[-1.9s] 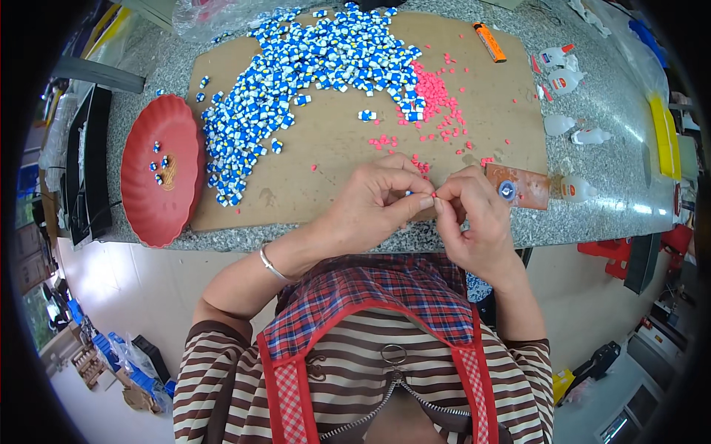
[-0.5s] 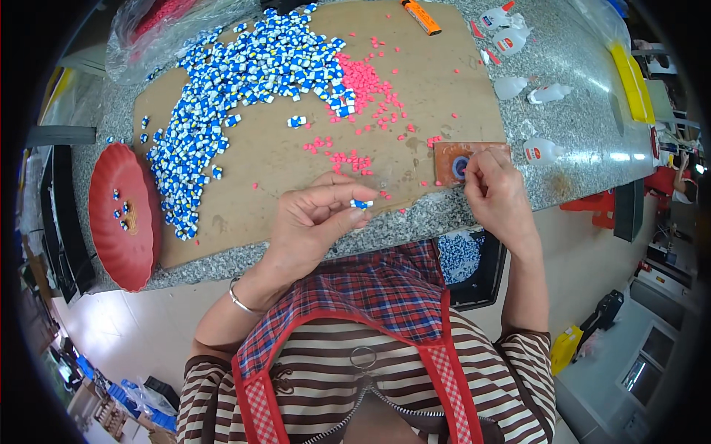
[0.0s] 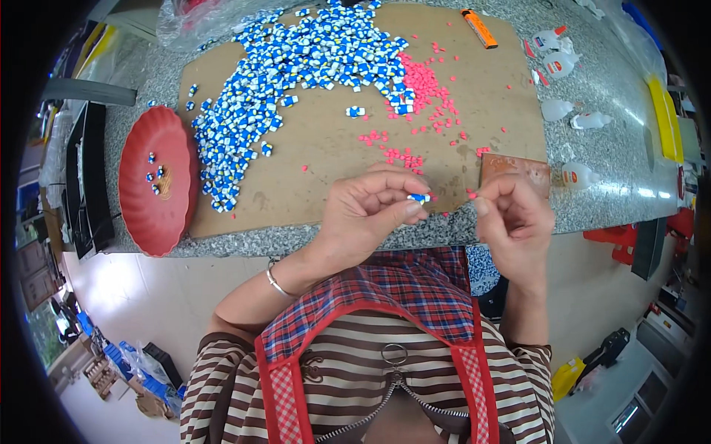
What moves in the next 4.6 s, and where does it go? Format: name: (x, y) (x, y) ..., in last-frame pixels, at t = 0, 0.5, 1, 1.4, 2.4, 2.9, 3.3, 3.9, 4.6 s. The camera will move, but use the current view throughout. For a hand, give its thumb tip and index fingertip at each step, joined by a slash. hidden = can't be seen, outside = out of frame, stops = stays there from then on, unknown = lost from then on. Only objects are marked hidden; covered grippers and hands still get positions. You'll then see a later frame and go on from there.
small blue-and-white toy piece: (419, 198) (406, 192) (412, 200) (395, 214) hidden hidden hidden hidden hidden
small blue-and-white toy piece: (354, 111) (354, 111) (354, 111) (354, 111) (369, 133) (329, 158) (331, 175) (361, 173) hidden
tiny pink plastic piece: (472, 195) (426, 198) (421, 202) hidden hidden hidden hidden hidden hidden
left hand: (414, 210)/(424, 191) (406, 204)/(419, 171) (413, 210)/(425, 173) (395, 222)/(408, 188) (369, 137)/(379, 123) (336, 164)/(344, 149) (337, 182)/(346, 168) (368, 176)/(381, 166) (405, 188)/(415, 189)
right hand: (477, 200)/(484, 200) (433, 205)/(440, 200) (430, 207)/(435, 204) (407, 211)/(416, 202) (447, 137)/(440, 128) (398, 140)/(393, 132) (421, 144)/(412, 140) (412, 147)/(412, 143) (419, 192)/(420, 184)

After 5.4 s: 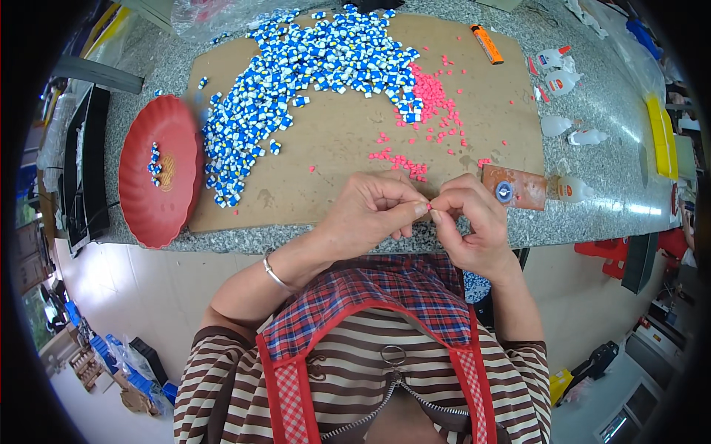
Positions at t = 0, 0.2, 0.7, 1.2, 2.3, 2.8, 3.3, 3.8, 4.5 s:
small blue-and-white toy piece: hidden hidden (422, 208) (417, 205) (425, 208) (143, 184) hidden hidden hidden
tiny pink plastic piece: (429, 206) (429, 207) (483, 202) (504, 195) hidden hidden hidden hidden hidden
left hand: (424, 207)/(429, 213) (422, 212)/(429, 213) (423, 211)/(442, 197) (410, 209)/(427, 197) (424, 214)/(432, 184) (140, 182)/(138, 162) (340, 98)/(348, 83) (361, 161)/(372, 157) (398, 184)/(405, 181)
right hand: (436, 210)/(440, 205) (437, 212)/(439, 209) (489, 207)/(492, 205) (514, 204)/(517, 198) (439, 218)/(443, 217) (430, 152)/(430, 145) (396, 141)/(396, 137) (399, 144)/(407, 143) (416, 186)/(415, 182)

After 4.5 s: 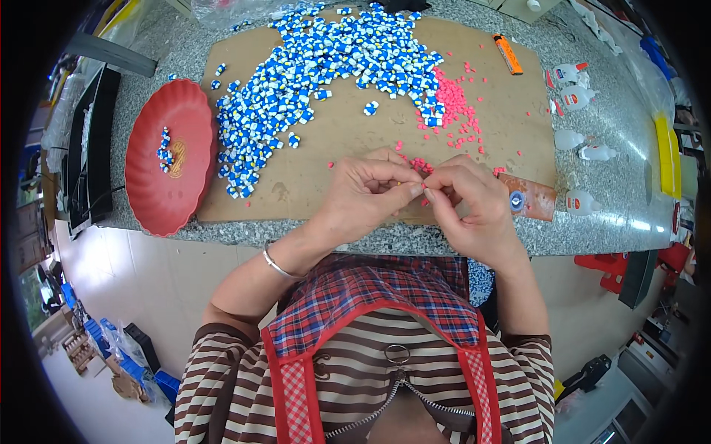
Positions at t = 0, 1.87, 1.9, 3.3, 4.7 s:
small blue-and-white toy piece: hidden (421, 205) (425, 204) (186, 164) hidden
small blue-and-white toy piece: (371, 108) (371, 108) (371, 108) (371, 108) (374, 154)
tiny pink plastic piece: (423, 186) (516, 202) (516, 203) hidden hidden
left hand: (417, 187)/(424, 184) (418, 212)/(433, 198) (421, 210)/(436, 197) (185, 168)/(184, 145) (385, 156)/(393, 153)
right hand: (435, 190)/(435, 185) (522, 207)/(524, 209) (521, 208)/(524, 210) (422, 152)/(421, 148) (428, 152)/(431, 148)

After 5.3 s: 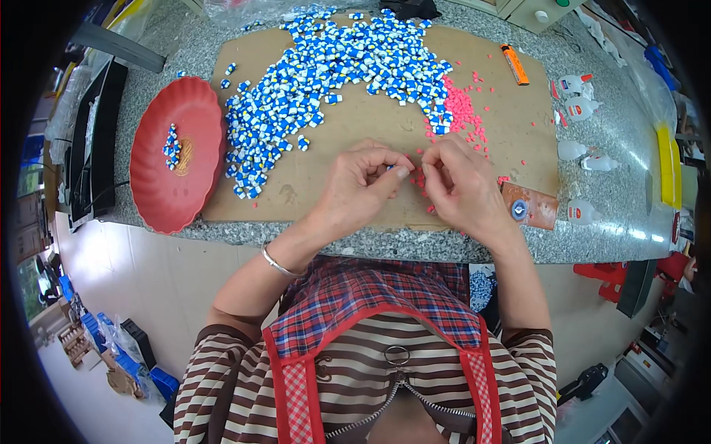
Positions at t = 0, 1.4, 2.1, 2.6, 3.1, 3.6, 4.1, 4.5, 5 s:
small blue-and-white toy piece: (390, 168) hidden hidden (438, 224) (434, 223) (447, 219) (436, 210) (435, 215) (432, 224)
tiny pink plastic piece: hidden hidden (446, 209) (521, 217) (503, 220) (478, 223) (455, 222) (448, 218) hidden
left hand: (402, 171)/(409, 169) (413, 175)/(416, 180) (435, 205)/(443, 211) (437, 222)/(452, 214) (433, 223)/(445, 213) (443, 223)/(456, 206) (433, 216)/(450, 198) (431, 222)/(448, 197) (427, 232)/(445, 203)
right hand: (429, 169)/(434, 167) (428, 176)/(433, 173) (451, 213)/(457, 209) (526, 225)/(530, 223) (524, 217)/(527, 214) (483, 228)/(490, 227) (460, 229)/(469, 227) (456, 228)/(462, 223) (444, 228)/(452, 227)

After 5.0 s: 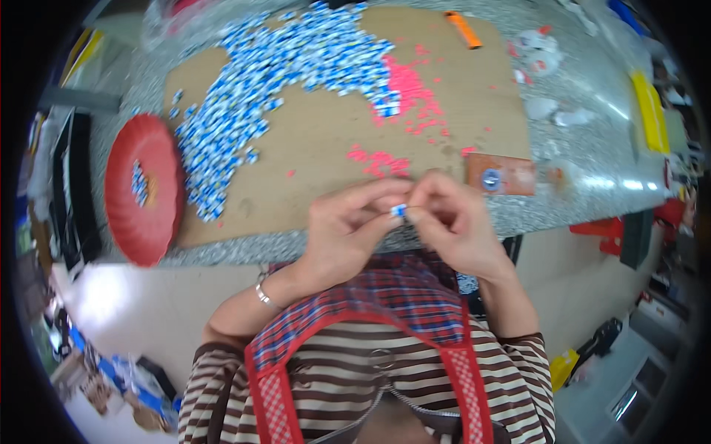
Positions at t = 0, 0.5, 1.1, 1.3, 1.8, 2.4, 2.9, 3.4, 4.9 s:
small blue-and-white toy piece: (399, 211) (220, 183) (137, 221) stops
glue bottle with red label: (562, 171) (562, 171) (558, 195) (527, 226) (512, 218) (512, 219) (539, 202) (564, 170) (564, 170)
pile of pink plastic pieces: (408, 89) (408, 89) (408, 89) (408, 89) (408, 89) (408, 89) (408, 89) (408, 89) (383, 142)
left hand: (392, 221)/(405, 187) (230, 192)/(226, 168) (394, 302)/(415, 298) (417, 263)/(425, 250) (452, 259)/(467, 243) (400, 293)/(422, 274) (387, 132)/(396, 111) (380, 108)/(378, 99) (351, 142)/(359, 126)
right hand: (408, 215)/(416, 211) (550, 194)/(573, 196) (549, 193)/(570, 183) (518, 227)/(535, 201) (500, 219)/(504, 201) (500, 220)/(506, 201) (530, 206)/(533, 186) (570, 186)/(586, 181) (430, 145)/(407, 120)

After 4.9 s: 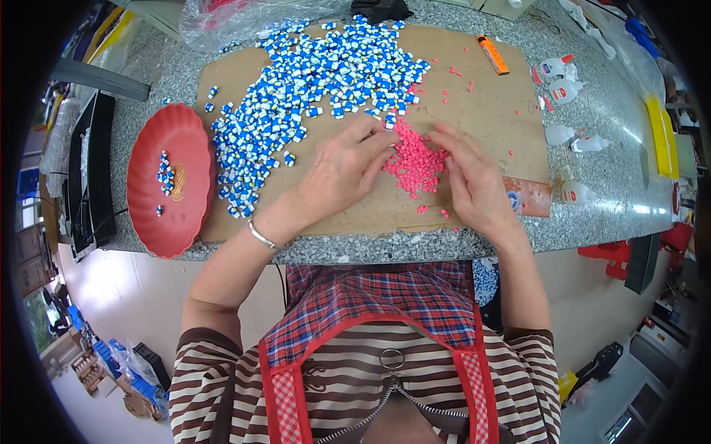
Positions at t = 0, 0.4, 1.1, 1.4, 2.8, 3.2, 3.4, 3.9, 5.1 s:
small blue-and-white toy piece: hidden (365, 163) hidden hidden hidden hidden hidden hidden (413, 217)
tiny pink plastic piece: hidden hidden hidden (428, 193) (426, 208) (424, 212) (425, 209) (440, 209) (508, 203)
left hand: (384, 155)/(393, 141) (366, 170)/(380, 159) (398, 204)/(411, 199) (411, 209)/(423, 205) (419, 207)/(423, 214) (418, 210)/(422, 218) (418, 207)/(423, 215) (423, 211)/(436, 209) (410, 224)/(423, 207)
right hand: (457, 164)/(439, 139) (454, 177)/(457, 173) (452, 179)/(458, 178) (434, 192)/(438, 171) (435, 211)/(436, 205) (431, 216)/(433, 209) (431, 213)/(435, 208) (447, 214)/(452, 212) (519, 208)/(521, 207)

